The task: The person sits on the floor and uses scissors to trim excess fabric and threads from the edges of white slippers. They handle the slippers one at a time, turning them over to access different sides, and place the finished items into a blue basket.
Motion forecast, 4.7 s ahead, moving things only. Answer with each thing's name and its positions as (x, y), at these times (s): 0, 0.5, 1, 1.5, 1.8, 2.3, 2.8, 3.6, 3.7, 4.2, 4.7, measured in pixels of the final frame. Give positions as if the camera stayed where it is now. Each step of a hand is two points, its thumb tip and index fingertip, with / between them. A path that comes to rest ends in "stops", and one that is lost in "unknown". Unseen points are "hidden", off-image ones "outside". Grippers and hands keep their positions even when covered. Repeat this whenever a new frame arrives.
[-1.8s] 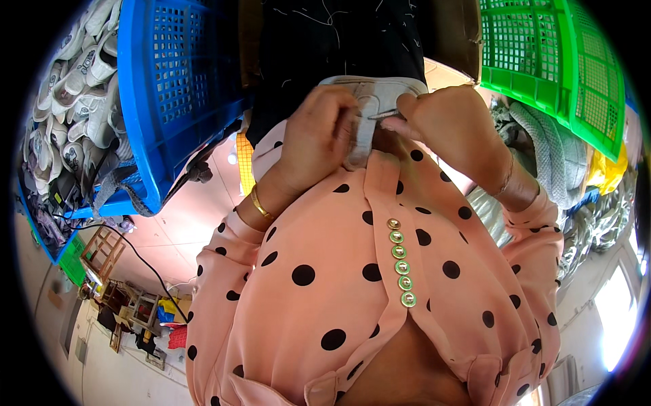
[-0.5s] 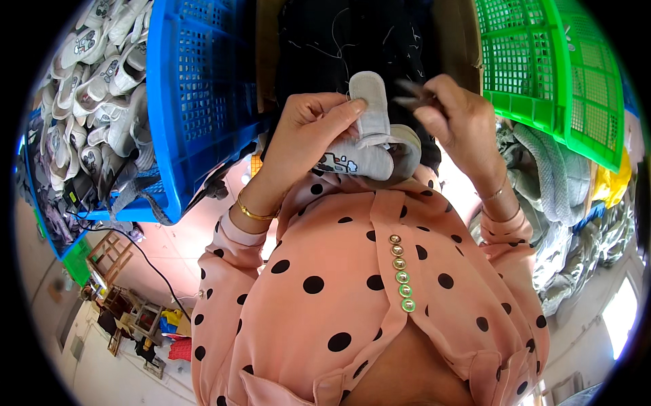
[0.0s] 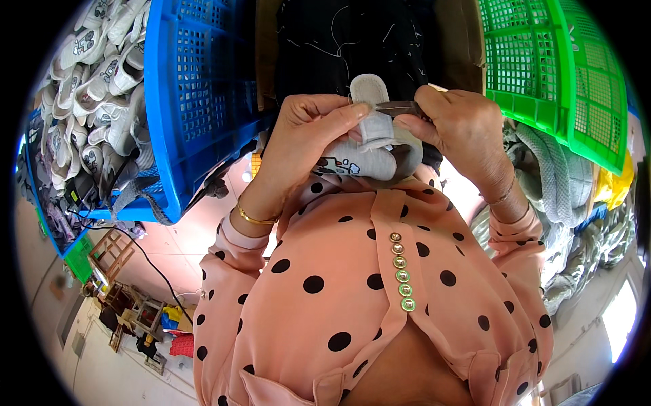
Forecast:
white child's slipper with strap and cartoon print: (371, 154) (370, 154) (379, 151) (372, 133) (371, 121) (371, 121) (370, 116) (373, 115) (374, 115) (369, 158) (371, 166)
small metal scissors with red handles: (407, 108) (411, 86) (402, 94) (415, 72) (420, 56) (411, 113) (395, 80) (406, 73) (407, 65) (413, 111) (402, 123)
left hand: (358, 111)/(366, 114) (361, 111)/(366, 123) (373, 124)/(377, 125) (363, 98)/(370, 95) (339, 81)/(351, 82) (347, 68)/(360, 73) (338, 74)/(348, 79) (352, 95)/(350, 72) (365, 96)/(363, 82) (361, 131)/(365, 127) (364, 131)/(367, 128)
right hand: (398, 123)/(435, 115) (398, 108)/(423, 108) (385, 98)/(397, 85) (389, 82)/(388, 87) (398, 66)/(397, 78) (392, 127)/(426, 102) (385, 93)/(421, 88) (380, 76)/(387, 73) (383, 69)/(383, 74) (394, 129)/(422, 108) (395, 137)/(429, 128)

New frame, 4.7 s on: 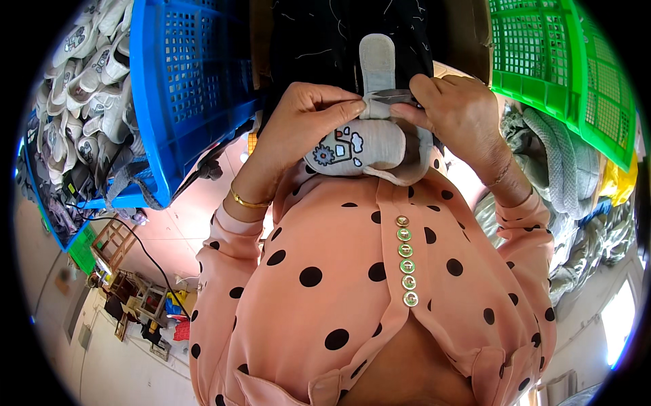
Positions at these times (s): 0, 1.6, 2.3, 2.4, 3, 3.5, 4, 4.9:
white child's slipper with strap and cartoon print: (370, 143) (371, 144) (370, 145) (371, 146) (377, 142) (405, 78) (408, 28) (463, 60)
small metal scissors with red handles: (403, 97) (402, 98) (401, 101) (402, 102) (406, 67) (476, 5) outside outside
left hand: (361, 106)/(365, 103) (363, 108)/(367, 103) (364, 109)/(369, 105) (366, 111)/(370, 105) (372, 109)/(374, 101) (389, 52)/(391, 23) outside (448, 32)/outside
right hand: (396, 112)/(432, 103) (399, 107)/(429, 102) (398, 111)/(429, 107) (399, 111)/(428, 103) (408, 54)/(420, 33) (430, 8)/(425, 24) outside outside

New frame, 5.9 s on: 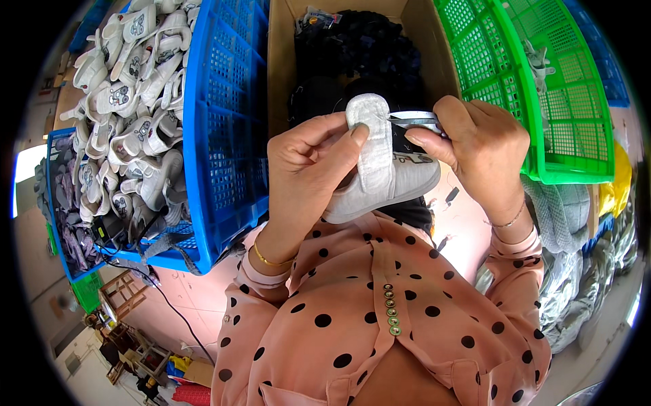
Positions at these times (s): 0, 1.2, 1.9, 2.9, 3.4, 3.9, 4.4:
small metal scissors with red handles: (422, 121) (420, 135) (421, 123) (406, 130) (413, 130) (410, 126) (407, 127)
left hand: (365, 134)/(366, 116) (363, 135)/(366, 121) (365, 137)/(369, 125) (370, 142)/(373, 133) (352, 131)/(356, 124) stops
right hand: (407, 136)/(455, 133) (411, 151)/(455, 139) (420, 140)/(458, 127) (398, 124)/(414, 98) (395, 149)/(435, 137) (400, 140)/(438, 131) (395, 140)/(437, 132)

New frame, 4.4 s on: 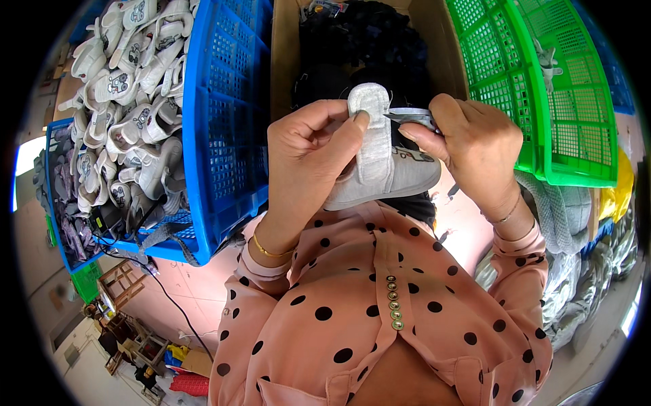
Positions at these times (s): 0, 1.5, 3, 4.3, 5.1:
white child's slipper with strap and cartoon print: (379, 172) (386, 153) (368, 116) (366, 111) (380, 102)
small metal scissors with red handles: (417, 119) (409, 85) (416, 123) (420, 88) (457, 86)
left hand: (365, 119)/(368, 114) (374, 123)/(366, 112) (346, 113)/(339, 101) (344, 124)/(333, 110) (372, 167)/(377, 153)
right hand: (404, 132)/(448, 126) (382, 111)/(392, 127) (409, 138)/(445, 133) (419, 88)/(429, 70) (435, 98)/(420, 97)

